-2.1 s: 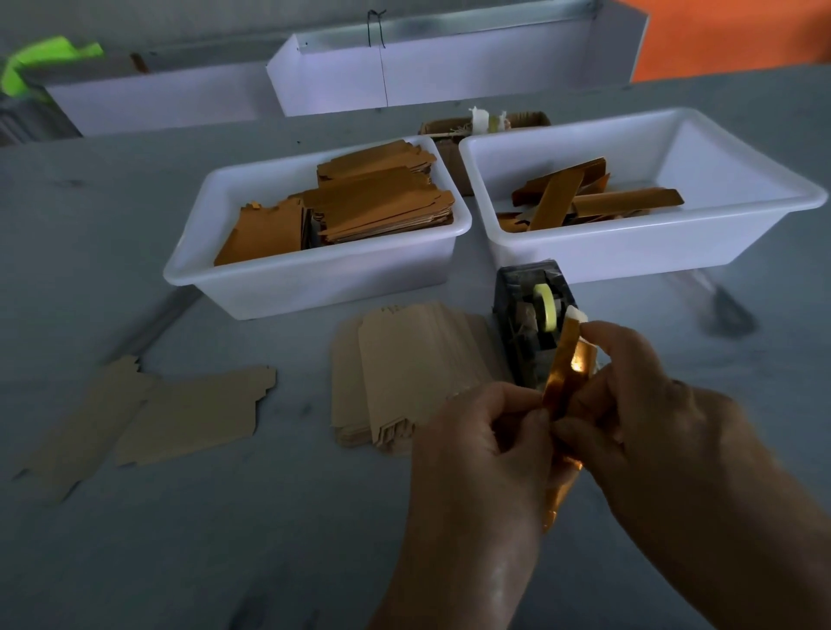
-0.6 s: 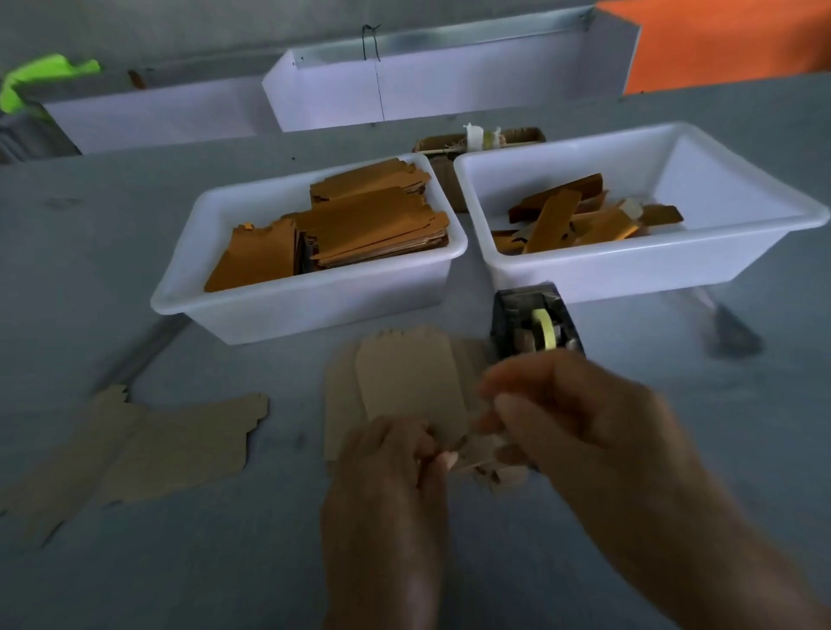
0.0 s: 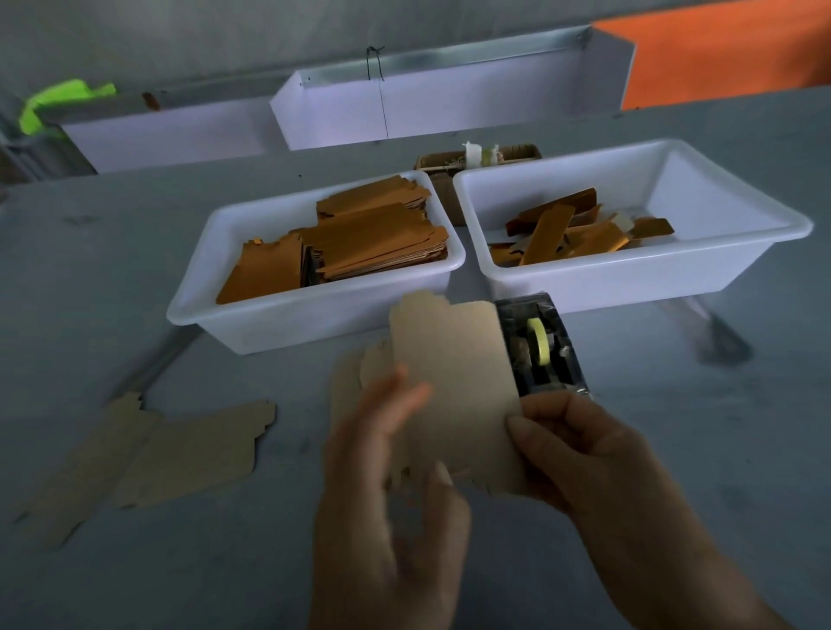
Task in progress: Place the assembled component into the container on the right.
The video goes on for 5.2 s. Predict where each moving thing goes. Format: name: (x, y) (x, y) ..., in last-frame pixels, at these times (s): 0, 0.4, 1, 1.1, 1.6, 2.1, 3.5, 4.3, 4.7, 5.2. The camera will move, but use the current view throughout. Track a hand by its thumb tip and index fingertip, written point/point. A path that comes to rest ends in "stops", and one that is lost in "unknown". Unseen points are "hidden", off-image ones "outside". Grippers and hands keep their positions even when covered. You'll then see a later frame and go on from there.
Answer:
copper foil cardboard box sleeve: (457, 394) (494, 421) (522, 431) (527, 432) (533, 458) (561, 481) (542, 498) (555, 437) (549, 432) (559, 437)
left hand: (443, 469)/(433, 384) (514, 439)/(495, 407) (518, 445)/(511, 419) (523, 444)/(518, 425) (537, 430)/(562, 459) (549, 454)/(561, 454) (541, 509)/(544, 497) (533, 417)/(547, 432) (528, 420)/(542, 431) (544, 419)/(549, 430)
right hand: (499, 425)/(493, 423) (546, 466)/(536, 458) (532, 462)/(535, 447) (544, 459)/(539, 417) (557, 463)/(538, 405) (564, 462)/(532, 432) (513, 447)/(515, 484) (556, 403)/(555, 417) (575, 408)/(567, 425) (568, 445)/(574, 460)

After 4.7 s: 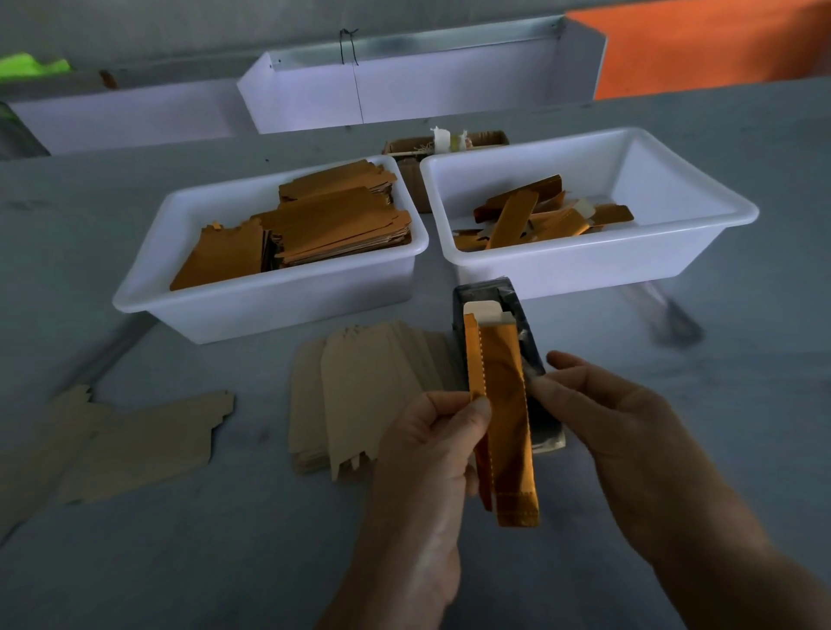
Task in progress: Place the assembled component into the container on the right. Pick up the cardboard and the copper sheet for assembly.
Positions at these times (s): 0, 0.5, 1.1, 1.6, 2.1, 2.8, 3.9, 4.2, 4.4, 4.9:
copper foil cardboard box sleeve: (501, 413) (510, 417) (514, 417) (506, 446) (502, 442) (522, 408) (502, 219) stops
copper foil cardboard box sleeve: (370, 392) (370, 392) (370, 392) (370, 392) (370, 392) (370, 392) (344, 376) (402, 362) (417, 356) (406, 385)
left hand: (483, 402)/(497, 412) (497, 400)/(502, 411) (502, 400)/(504, 405) (509, 430)/(508, 440) (504, 422)/(513, 436) (498, 418)/(520, 429) (383, 413)/(388, 432) (434, 403)/(436, 409) (463, 406)/(458, 394) (416, 406)/(416, 367)
right hand: (529, 389)/(521, 406) (524, 426)/(528, 440) (579, 411)/(580, 407) (510, 457)/(485, 441) (492, 444)/(504, 318) (487, 452)/(515, 357) (482, 282)/(479, 267) (407, 372)/(396, 382) (435, 377)/(418, 379) (427, 392)/(442, 404)

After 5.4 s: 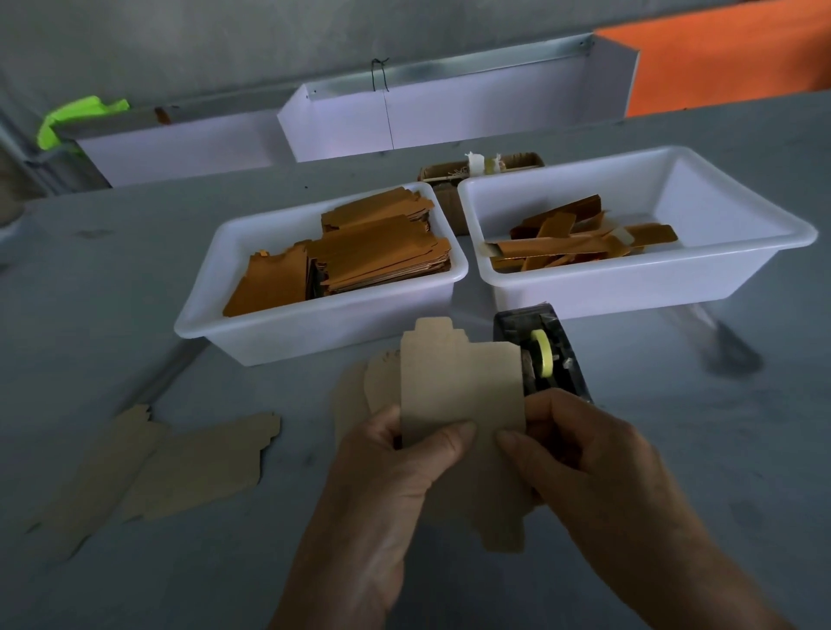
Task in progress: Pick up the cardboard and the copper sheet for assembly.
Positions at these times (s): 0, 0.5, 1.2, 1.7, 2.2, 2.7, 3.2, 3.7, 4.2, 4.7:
copper foil cardboard box sleeve: (464, 426) (467, 427) (524, 498) (533, 500) (561, 484) (554, 490) (509, 491) (554, 453) (556, 454) (579, 442)
left hand: (485, 442)/(476, 415) (485, 408)/(501, 448) (529, 464)/(516, 469) (527, 473)/(544, 484) (510, 548)/(505, 506) (537, 473)/(539, 489) (485, 457)/(497, 479) (527, 426)/(545, 444) (531, 430)/(549, 446) (559, 415)/(568, 427)
right hand: (500, 439)/(492, 425) (485, 443)/(469, 415) (522, 467)/(493, 426) (525, 478)/(495, 431) (519, 454)/(513, 461) (543, 444)/(504, 433) (587, 430)/(576, 418) (558, 422)/(559, 434) (582, 441)/(580, 459) (571, 452)/(572, 451)

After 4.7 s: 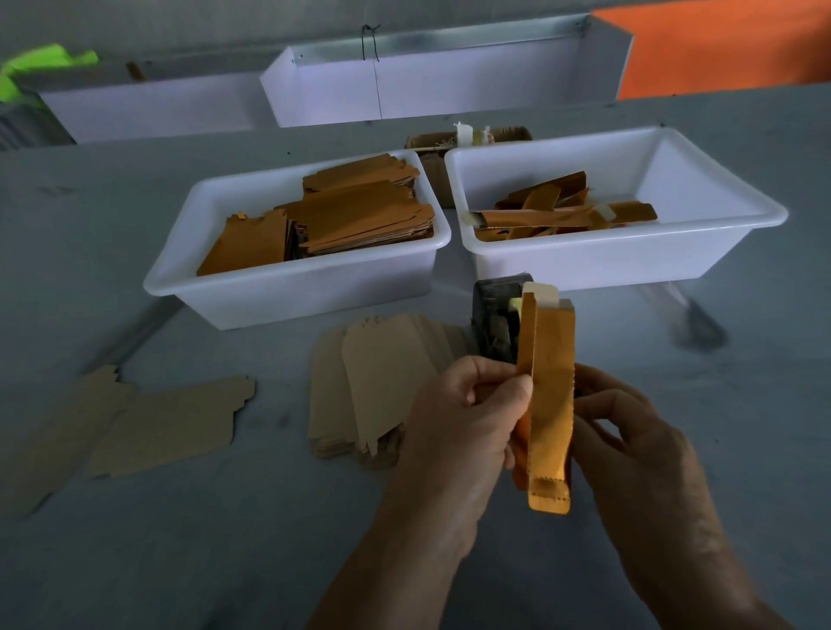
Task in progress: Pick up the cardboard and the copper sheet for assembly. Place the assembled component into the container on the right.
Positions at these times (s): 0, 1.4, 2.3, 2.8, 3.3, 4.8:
copper foil cardboard box sleeve: (548, 397) (535, 439) (545, 398) (534, 331) (528, 219) (528, 219)
copper foil cardboard box sleeve: (388, 379) (388, 379) (388, 379) (388, 379) (390, 376) (449, 427)
left hand: (531, 374)/(539, 385) (545, 421)/(550, 422) (520, 408)/(537, 422) (459, 376)/(445, 360) (432, 457)/(432, 427) (460, 421)/(449, 402)
right hand: (541, 412)/(542, 411) (530, 434)/(552, 326) (504, 443)/(554, 348) (532, 311)/(528, 300) (514, 263)/(507, 248) (463, 465)/(464, 392)

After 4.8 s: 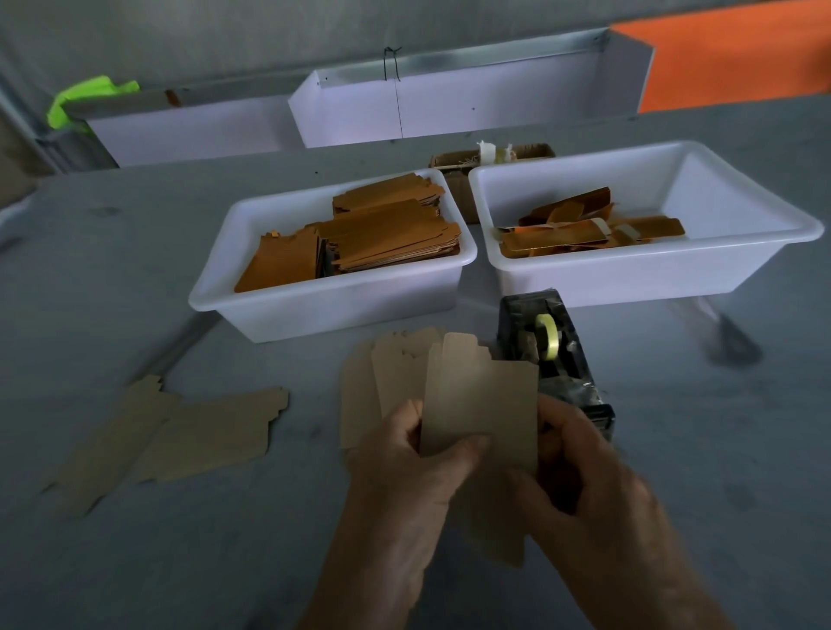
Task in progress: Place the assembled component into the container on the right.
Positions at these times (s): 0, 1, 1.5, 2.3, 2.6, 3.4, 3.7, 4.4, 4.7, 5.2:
copper foil cardboard box sleeve: (480, 442) (521, 502) (537, 453) (526, 475) (533, 441) (560, 436) (562, 424) (573, 421) (566, 443) (572, 452)
left hand: (491, 435)/(480, 416) (521, 466)/(518, 464) (498, 538)/(503, 452) (509, 442)/(522, 459) (513, 425)/(529, 434) (542, 415)/(561, 426) (545, 407)/(561, 424) (564, 409)/(574, 407) (567, 430)/(565, 428) (566, 442)/(588, 439)
right hand: (495, 479)/(496, 407) (519, 476)/(495, 452) (522, 456)/(490, 441) (604, 374)/(605, 385) (585, 396)/(576, 394) (582, 420)/(584, 441) (574, 428)/(573, 430) (624, 421)/(627, 430) (567, 448)/(557, 447) (560, 438)/(574, 351)

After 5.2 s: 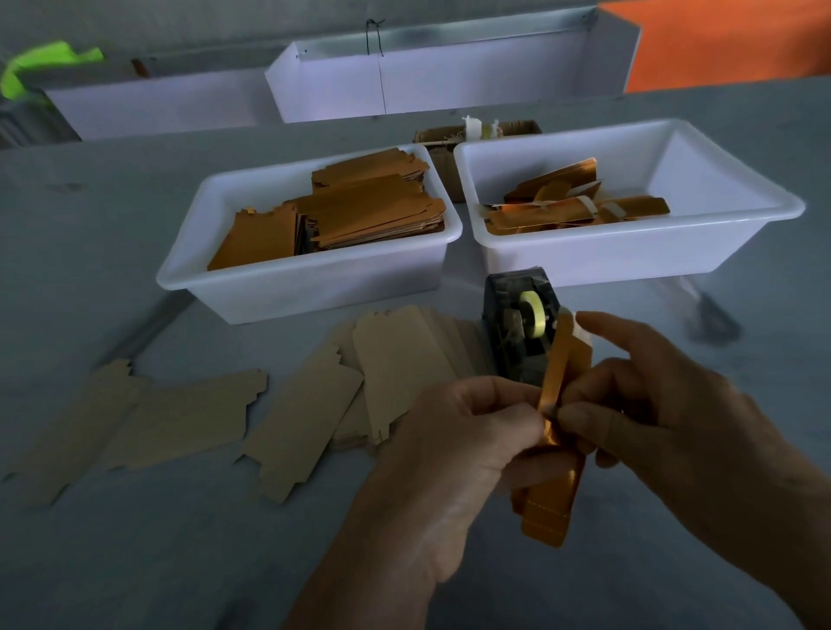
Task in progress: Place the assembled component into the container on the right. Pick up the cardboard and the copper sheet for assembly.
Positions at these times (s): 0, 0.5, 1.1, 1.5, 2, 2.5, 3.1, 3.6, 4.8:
copper foil cardboard box sleeve: (558, 426) (564, 423) (535, 407) (557, 184) (549, 206) stops
copper foil cardboard box blank: (303, 421) (303, 421) (303, 421) (312, 393) (356, 370) (461, 428) (467, 423) (464, 431) (512, 465)
copper foil cardboard box blank: hidden hidden hidden hidden hidden (391, 346) (389, 344) (330, 396) (330, 396)
left hand: (552, 417)/(574, 414) (545, 397)/(572, 407) (525, 386)/(494, 329) (350, 418)/(323, 417) (385, 425)/(389, 424) (448, 359)/(441, 321) (411, 340)/(426, 343) (486, 414)/(471, 395) (510, 429)/(496, 430)
right hand: (546, 414)/(562, 324) (543, 414)/(546, 324) (535, 422)/(522, 365) (565, 181)/(569, 176) (460, 422)/(435, 418) (481, 418)/(467, 423) (514, 438)/(486, 432) (492, 440)/(484, 432) (517, 447)/(495, 419)

